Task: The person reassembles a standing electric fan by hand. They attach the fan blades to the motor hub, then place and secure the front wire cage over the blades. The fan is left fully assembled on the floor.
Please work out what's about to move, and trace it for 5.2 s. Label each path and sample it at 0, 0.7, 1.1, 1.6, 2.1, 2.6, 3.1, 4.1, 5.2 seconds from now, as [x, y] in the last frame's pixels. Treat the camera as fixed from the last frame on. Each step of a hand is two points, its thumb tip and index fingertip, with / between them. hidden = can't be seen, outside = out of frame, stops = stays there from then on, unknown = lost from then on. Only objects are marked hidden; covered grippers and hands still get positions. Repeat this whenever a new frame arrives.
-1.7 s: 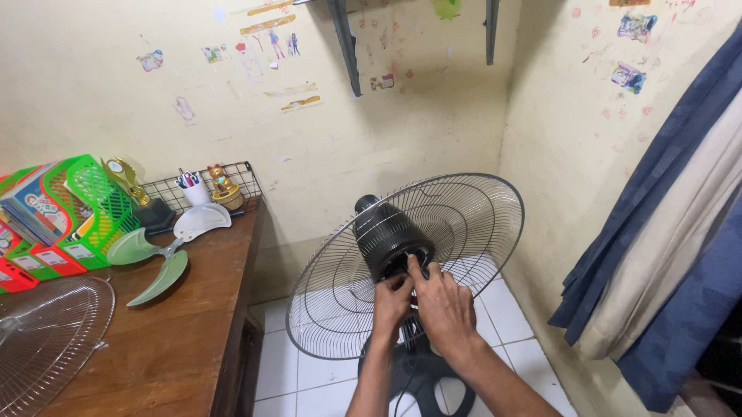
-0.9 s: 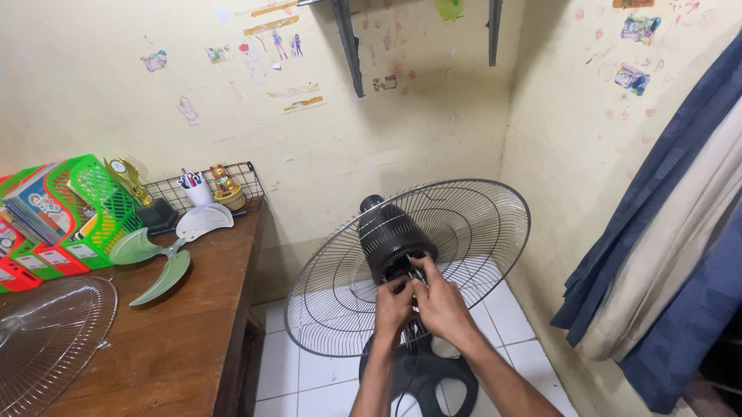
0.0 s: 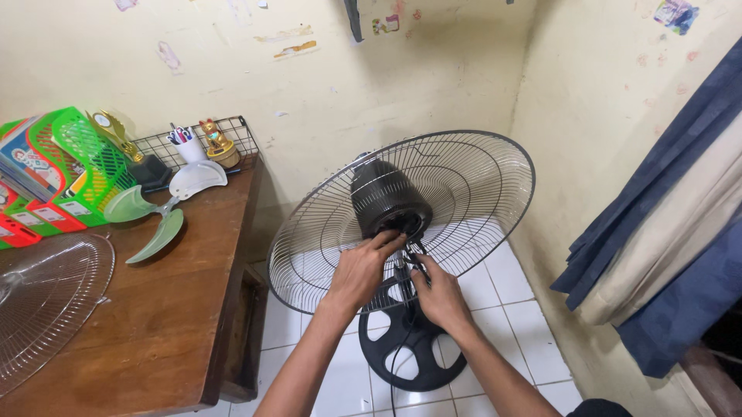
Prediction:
black-handled screwdriver: [420, 268] [418, 266] [412, 265] [412, 258] [418, 263] [415, 260] [434, 267] [410, 232] [419, 241]
left hand: [376, 258]/[403, 233] [380, 258]/[401, 236] [384, 257]/[402, 235] [384, 263]/[403, 235] [409, 238]/[401, 241] [408, 241]/[412, 246] [407, 240]/[411, 247] [405, 240]/[409, 240] [394, 250]/[396, 250]
right hand: [414, 271]/[418, 255] [414, 271]/[417, 254] [413, 274]/[418, 254] [416, 268]/[412, 254] [417, 271]/[423, 254] [415, 270]/[412, 271] [428, 271]/[432, 257] [410, 239]/[407, 218] [417, 251]/[420, 241]

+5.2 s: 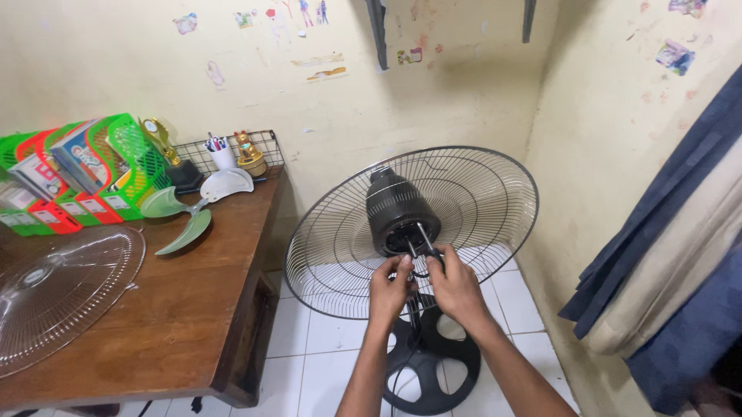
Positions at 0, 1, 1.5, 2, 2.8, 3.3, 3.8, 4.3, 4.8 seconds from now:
black-handled screwdriver: [432, 250] [387, 288] [329, 300] [232, 291] [212, 286] stops
three-bladed metal fan propeller: [194, 208] [194, 208] [194, 208] [194, 208] [194, 208] [194, 199] [198, 204] [200, 205] [170, 196]
left hand: [408, 257]/[410, 260] [394, 316]/[384, 287] [339, 322]/[325, 297] [245, 304]/[238, 291] [221, 288]/[210, 294] [223, 290]/[213, 289] [230, 287]/[209, 292] [224, 278]/[191, 288] [162, 317]/[155, 321]
right hand: [430, 260]/[434, 252] [393, 296]/[389, 279] [344, 316]/[338, 283] [249, 315]/[245, 286] [213, 249]/[218, 240] [205, 229]/[214, 235] [216, 235]/[219, 233] [226, 241]/[226, 239] [213, 248]/[210, 244]

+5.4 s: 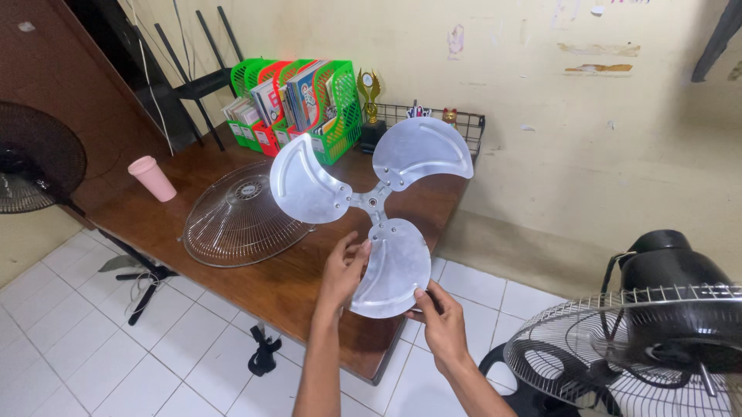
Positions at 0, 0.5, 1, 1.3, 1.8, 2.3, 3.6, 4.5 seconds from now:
three-bladed metal fan propeller: [372, 202] [381, 230] [422, 292] [514, 373] outside outside outside [688, 403]
left hand: [368, 245]/[356, 235] [390, 253]/[379, 238] [434, 327]/[420, 299] [515, 407]/[485, 366] outside outside [666, 415]/[684, 405] [660, 400]/[653, 385]
right hand: [417, 290]/[411, 278] [431, 341]/[425, 319] [523, 407]/[516, 372] outside outside outside outside [688, 414]/[685, 403]

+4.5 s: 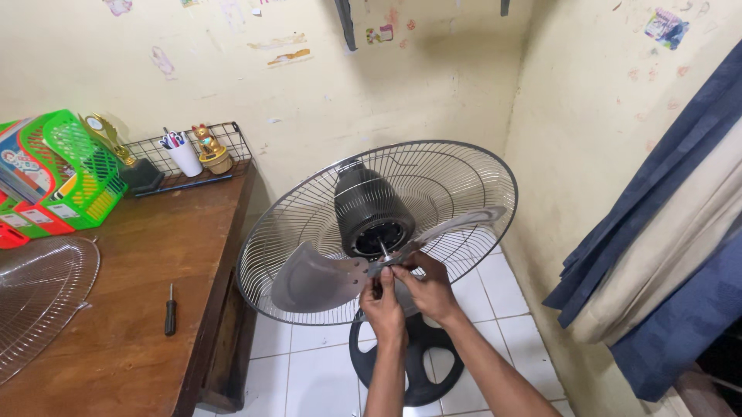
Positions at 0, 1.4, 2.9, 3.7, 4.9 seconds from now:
left hand: [387, 270]/[387, 263] [383, 269]/[377, 262] [378, 294]/[374, 299] [387, 265]/[390, 264] [389, 261]/[383, 258]
right hand: [397, 269]/[397, 263] [396, 260]/[397, 251] [400, 279]/[408, 272] [395, 260]/[392, 253] [399, 255]/[406, 249]

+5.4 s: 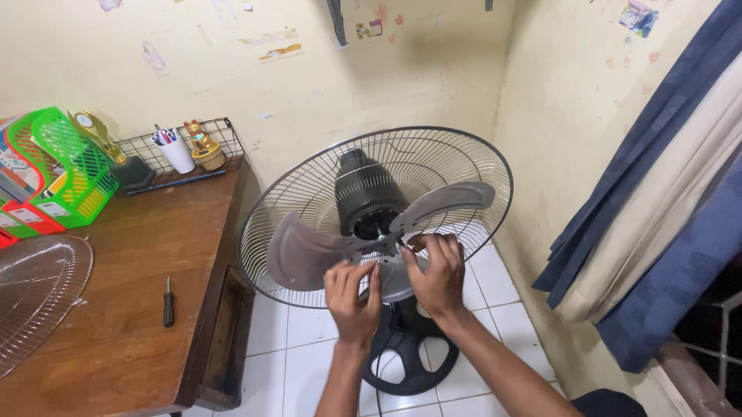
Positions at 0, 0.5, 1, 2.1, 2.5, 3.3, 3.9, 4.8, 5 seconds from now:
three-bladed metal fan propeller: [386, 243] [378, 247] [387, 244] [384, 245] [372, 251] [387, 240] [385, 242] stops
left hand: [376, 268]/[371, 261] [384, 258]/[385, 250] [379, 252]/[376, 247] [378, 267]/[372, 256] [385, 268]/[380, 255] [379, 246]/[377, 244] [376, 265]/[371, 255] [382, 254]/[387, 254] [379, 253]/[380, 250]
right hand: [406, 252]/[414, 247] [386, 246]/[384, 236] [397, 245]/[399, 241] [409, 253]/[415, 247] [380, 242]/[376, 231] [397, 242]/[397, 238] [411, 256]/[416, 246] [393, 246]/[392, 244] [396, 239]/[391, 237]

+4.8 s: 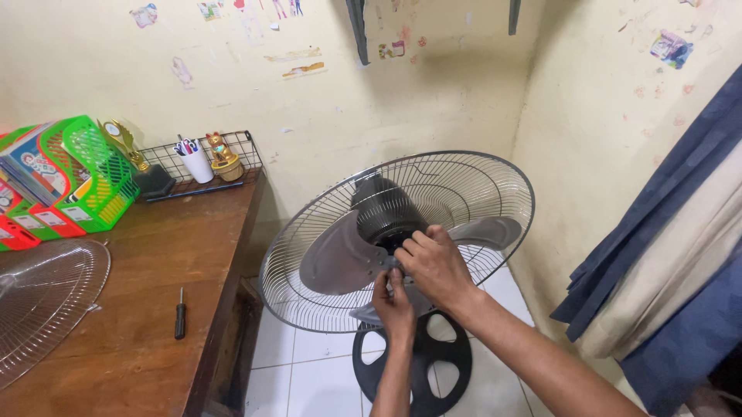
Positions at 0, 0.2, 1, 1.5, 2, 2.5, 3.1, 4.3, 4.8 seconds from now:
left hand: [396, 270]/[400, 270] [394, 269]/[394, 266] [398, 257]/[399, 246] [400, 293]/[390, 282] [401, 276]/[395, 262] [392, 266]/[389, 262] [391, 264]/[390, 260] [406, 290]/[399, 281] [396, 265]/[398, 265]
right hand: [409, 263]/[407, 261] [412, 256]/[407, 254] [414, 262]/[418, 256] [399, 277]/[394, 266] [399, 266]/[400, 256] [407, 255]/[405, 247] [406, 260]/[404, 250] [398, 267]/[391, 252] [400, 259]/[406, 255]

